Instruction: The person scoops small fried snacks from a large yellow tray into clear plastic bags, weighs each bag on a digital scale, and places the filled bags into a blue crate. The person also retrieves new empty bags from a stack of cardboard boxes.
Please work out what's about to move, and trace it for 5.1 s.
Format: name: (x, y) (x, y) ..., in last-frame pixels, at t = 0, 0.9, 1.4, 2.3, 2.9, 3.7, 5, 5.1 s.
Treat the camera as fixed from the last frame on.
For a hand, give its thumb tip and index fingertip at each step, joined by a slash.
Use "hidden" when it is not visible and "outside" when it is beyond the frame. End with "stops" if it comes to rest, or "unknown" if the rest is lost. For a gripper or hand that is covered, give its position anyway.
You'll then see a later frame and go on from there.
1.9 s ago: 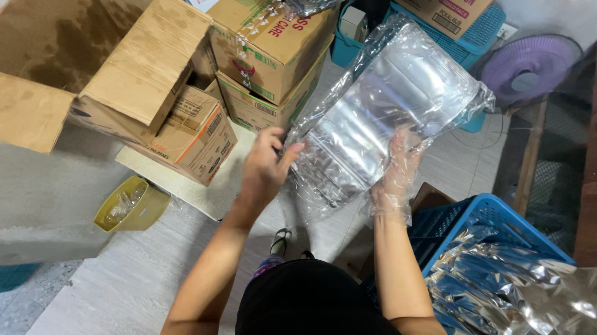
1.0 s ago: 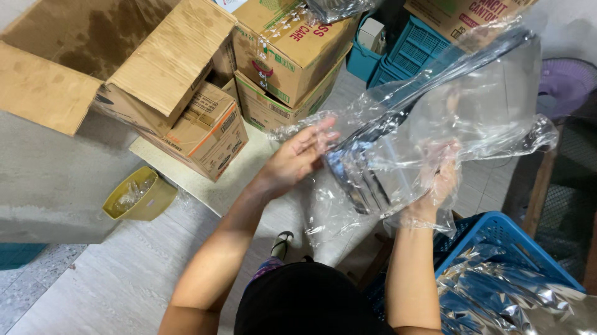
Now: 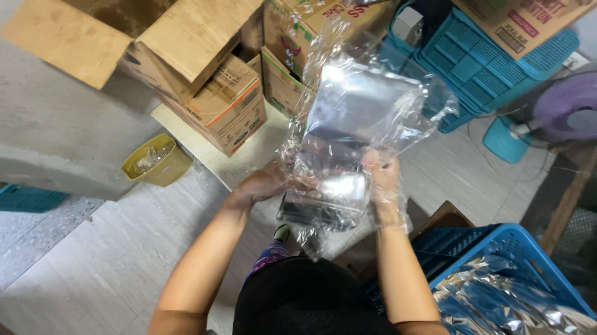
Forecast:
stack of silver foil pouches: (347, 144) (155, 254) (170, 253) (198, 233) (108, 166) (245, 218) (244, 236) (242, 238)
clear plastic wrapper: (364, 121) (194, 180) (136, 135) (122, 110) (144, 113) (189, 119) stops
left hand: (312, 182)/(310, 157) (140, 259)/(142, 239) (155, 270)/(160, 267) (201, 251)/(203, 250) (100, 181)/(105, 177) (224, 171)/(223, 120) (244, 218)/(255, 206) (247, 217)/(257, 213)
right hand: (365, 152)/(361, 146) (218, 164)/(204, 119) (150, 128)/(143, 124) (108, 127)/(105, 126) (89, 83)/(93, 95) (246, 205)/(243, 180) (302, 220)/(288, 207) (302, 220)/(288, 207)

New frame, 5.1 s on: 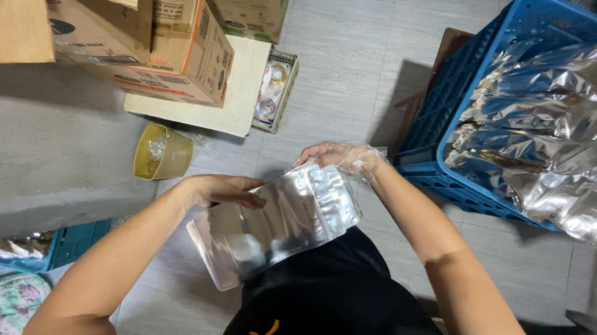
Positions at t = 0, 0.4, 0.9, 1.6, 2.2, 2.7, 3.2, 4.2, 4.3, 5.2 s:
stack of silver foil pouches: (275, 223) (277, 204) (335, 148) (344, 177) (337, 168) (326, 166) (354, 162) (375, 188) (373, 192) (345, 194)
left hand: (264, 203)/(275, 192) (264, 192)/(268, 186) (331, 159)/(313, 127) (330, 173)/(316, 116) (320, 166)/(313, 111) (299, 129)/(300, 116) (287, 126)/(278, 136) (276, 88)/(276, 82) (275, 86)/(275, 70) (290, 198)/(314, 218)
right hand: (321, 169)/(301, 166) (343, 105)/(318, 121) (362, 136)/(331, 143) (341, 148)/(337, 133) (345, 145)/(339, 133) (343, 149)/(335, 139) (356, 152)/(346, 146) (362, 162)/(353, 164) (360, 170)/(347, 166) (340, 183)/(334, 169)

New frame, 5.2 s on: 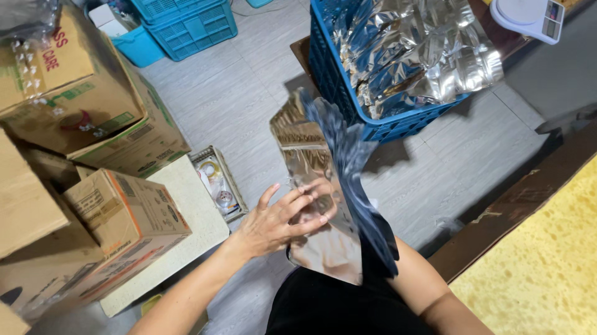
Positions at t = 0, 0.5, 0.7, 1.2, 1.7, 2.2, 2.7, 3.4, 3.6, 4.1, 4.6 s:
stack of silver foil pouches: (331, 186) (378, 188) (389, 190) (451, 190) (550, 130) outside outside outside outside outside outside
small white plastic container: hidden hidden hidden (418, 64) (418, 64) (418, 64) (418, 64) (418, 64) (418, 64) (421, 64) (464, 35)
left hand: (298, 223)/(324, 216) (386, 196)/(365, 149) (397, 184)/(382, 153) (559, 80)/(549, 61) outside outside outside outside outside (464, 32)/(452, 55) outside/(499, 0)
right hand: (323, 185)/(310, 180) (371, 188)/(363, 178) (423, 197)/(404, 194) (478, 186)/(474, 179) (575, 111)/(564, 102) outside outside outside outside outside outside

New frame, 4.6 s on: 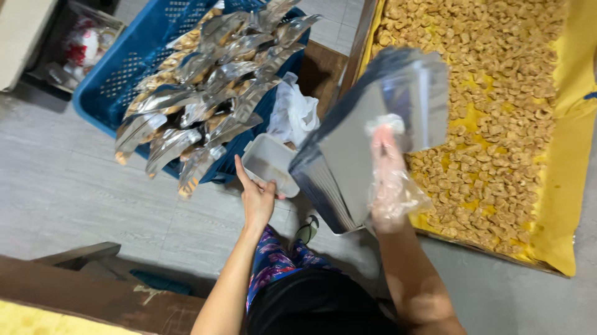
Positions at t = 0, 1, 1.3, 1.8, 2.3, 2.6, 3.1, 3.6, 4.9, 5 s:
stack of silver foil pouches: (366, 140) (314, 144) (325, 138) (325, 155) (269, 181) (279, 166) (285, 162) (287, 155) (285, 168) (285, 168)
small white plastic container: (271, 166) (252, 189) (257, 184) (276, 184) (266, 209) (270, 200) (275, 186) (280, 173) hidden hidden
single clear-front foil pouch: hidden hidden hidden hidden hidden hidden hidden hidden (269, 180) (261, 189)
left hand: (271, 184)/(232, 159) (262, 218)/(265, 191) (259, 213)/(275, 194) (281, 202)/(275, 194) (275, 198)/(273, 196) (282, 177)/(278, 173) (284, 173)/(277, 167) (282, 160)/(253, 150) (267, 181)/(266, 189) (261, 190)/(258, 192)
right hand: (389, 136)/(375, 132) (324, 151)/(333, 146) (327, 152)/(330, 152) (338, 224)/(342, 194) (327, 241)/(337, 191) (424, 227)/(413, 214) (441, 212)/(416, 199) (430, 211)/(411, 194) (364, 143)/(352, 131) (347, 148)/(339, 128)

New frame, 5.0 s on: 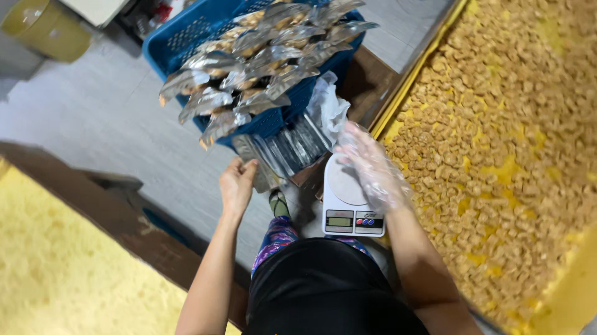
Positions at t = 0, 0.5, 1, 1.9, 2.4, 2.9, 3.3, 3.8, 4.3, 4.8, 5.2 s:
single clear-front foil pouch: (256, 162) (287, 269) outside outside outside outside outside outside outside outside outside
left hand: (255, 163)/(252, 164) (271, 248)/(272, 258) (272, 328)/(283, 327) outside outside outside outside outside outside outside outside
right hand: (345, 149)/(347, 128) (246, 243)/(216, 235) (243, 329)/outside outside outside outside outside outside outside outside outside

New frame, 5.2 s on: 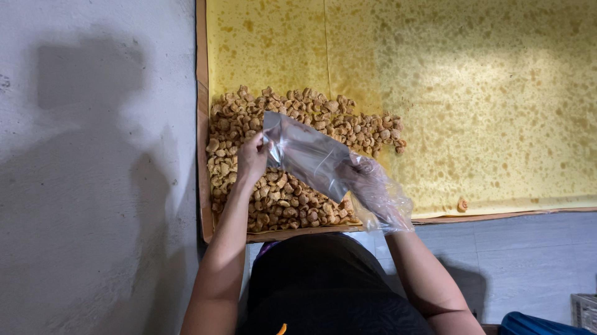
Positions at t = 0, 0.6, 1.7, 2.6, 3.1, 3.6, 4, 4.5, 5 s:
single clear-front foil pouch: (308, 156) (322, 149) (310, 148) (302, 149) (306, 149) (271, 129) (230, 160) (226, 174) (242, 175)
left hand: (268, 146)/(267, 135) (267, 137)/(268, 141) (259, 160)/(251, 137) (252, 138)/(257, 142) (253, 143)/(256, 142) (257, 152)/(273, 132) (219, 185)/(220, 148) (215, 196)/(214, 162) (237, 188)/(228, 157)
right hand: (344, 168)/(339, 167) (363, 156)/(361, 156) (364, 149)/(360, 143) (341, 156)/(340, 153) (328, 148)/(325, 144) (283, 131)/(280, 119) (270, 184)/(267, 142) (286, 177)/(269, 147) (279, 163)/(273, 136)

